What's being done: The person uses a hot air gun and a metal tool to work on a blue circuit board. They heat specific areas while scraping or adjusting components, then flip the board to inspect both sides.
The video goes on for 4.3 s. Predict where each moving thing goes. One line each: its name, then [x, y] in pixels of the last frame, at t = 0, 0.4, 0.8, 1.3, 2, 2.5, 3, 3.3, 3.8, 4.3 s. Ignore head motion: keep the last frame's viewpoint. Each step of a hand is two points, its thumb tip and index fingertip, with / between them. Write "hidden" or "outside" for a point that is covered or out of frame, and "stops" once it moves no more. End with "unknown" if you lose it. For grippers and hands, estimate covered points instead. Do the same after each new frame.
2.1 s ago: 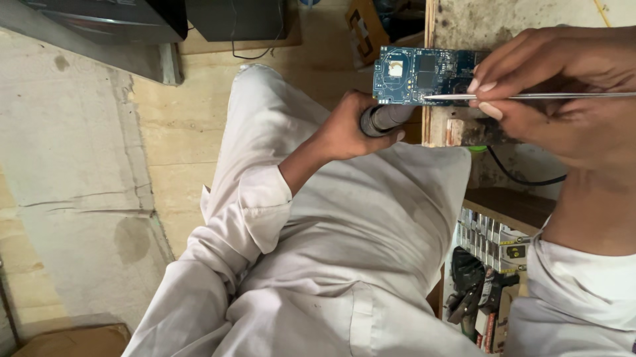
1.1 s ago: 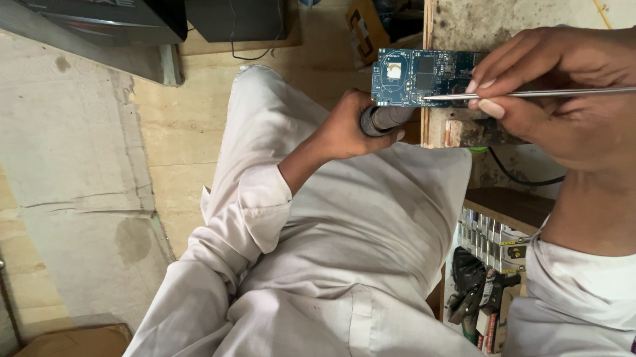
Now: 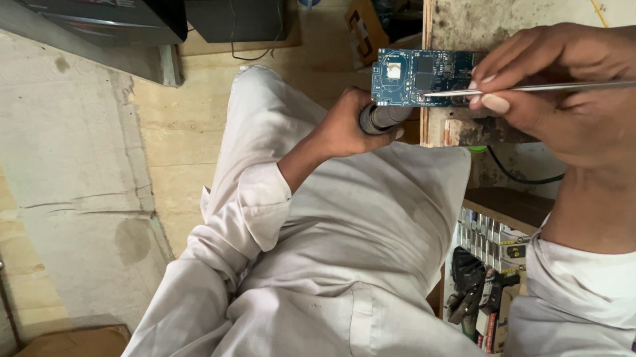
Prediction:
long metal tweezers: [530, 89] [529, 93] [523, 90] [513, 93] [518, 95] [517, 98] [526, 90] [527, 90] [544, 79] [571, 75]
right hand: [484, 87]/[497, 84] [484, 90]/[498, 89] [483, 87]/[491, 88] [476, 91]/[482, 93] [479, 92]/[487, 93] [478, 95]/[487, 98] [483, 88]/[492, 90] [483, 89]/[494, 89] [494, 81]/[506, 80] [513, 76]/[527, 78]

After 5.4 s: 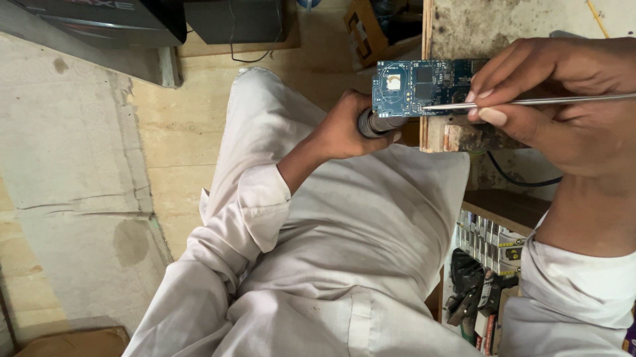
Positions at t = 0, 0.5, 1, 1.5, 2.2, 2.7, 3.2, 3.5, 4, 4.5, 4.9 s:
long metal tweezers: [530, 102] [528, 99] [527, 97] [529, 96] [546, 94] [547, 96] [546, 98] [548, 100] [545, 97] [545, 95] [541, 100]
right hand: [487, 101]/[493, 102] [485, 100]/[496, 98] [484, 96]/[494, 98] [482, 95]/[492, 97] [496, 93]/[508, 93] [498, 95]/[507, 97] [495, 99]/[505, 100] [495, 102]/[504, 103] [495, 95]/[502, 100] [493, 95]/[502, 95] [489, 101]/[500, 101]

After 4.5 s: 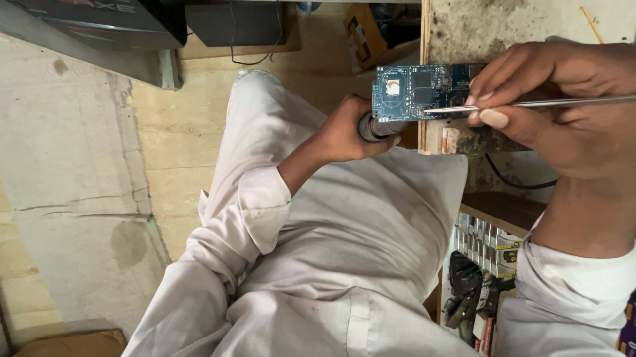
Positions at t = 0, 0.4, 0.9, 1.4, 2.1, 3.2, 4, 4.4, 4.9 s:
right hand: [484, 103]/[492, 104] [480, 108]/[490, 109] [476, 109]/[482, 110] [475, 111]/[481, 112] [477, 109]/[483, 108] [478, 102]/[484, 101] [481, 106]/[489, 105] stops

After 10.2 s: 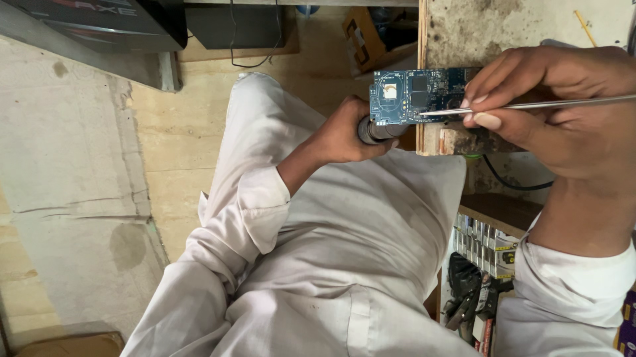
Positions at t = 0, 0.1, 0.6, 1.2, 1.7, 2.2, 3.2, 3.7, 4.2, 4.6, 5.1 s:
black and grey hot air gun: [378, 131] [378, 131] [378, 131] [378, 132] [378, 132] [378, 131] [381, 130] [367, 132] [345, 131] [340, 134] [338, 132]
long metal tweezers: [528, 106] [527, 107] [527, 108] [528, 107] [527, 109] [527, 108] [533, 105] [544, 100] [537, 107] [532, 104] [526, 105]
left hand: [393, 146]/[394, 128] [393, 146]/[393, 128] [393, 147]/[393, 128] [392, 147]/[394, 130] [393, 147]/[395, 129] [393, 147]/[394, 129] [396, 145]/[398, 127] [385, 144]/[386, 127] [376, 132]/[362, 132] [371, 133]/[357, 135] [369, 132]/[355, 135]
right hand: [479, 106]/[488, 104] [479, 107]/[488, 106] [478, 108]/[486, 109] [479, 107]/[486, 108] [479, 113]/[486, 110] [476, 111]/[485, 108] [484, 106]/[492, 105] [495, 103]/[503, 99] [485, 114]/[494, 111] [481, 110]/[489, 107] [478, 111]/[485, 107]

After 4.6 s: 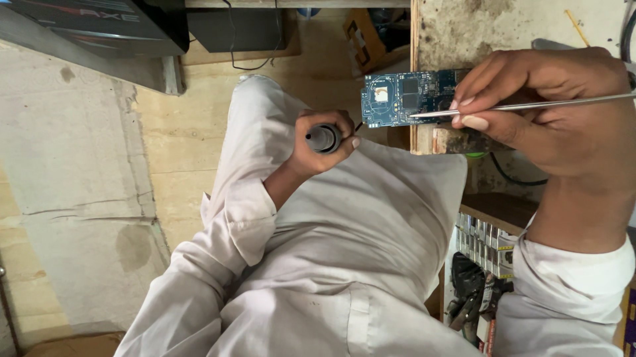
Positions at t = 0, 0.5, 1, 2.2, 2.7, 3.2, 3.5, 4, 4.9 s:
black and grey hot air gun: [323, 139] [321, 137] [345, 147] [369, 134] stops
long metal tweezers: [523, 106] [517, 107] [516, 108] [506, 108] stops
left hand: [356, 138]/[341, 140] [354, 137]/[340, 140] [367, 152]/[357, 146] [381, 147]/[382, 132] stops

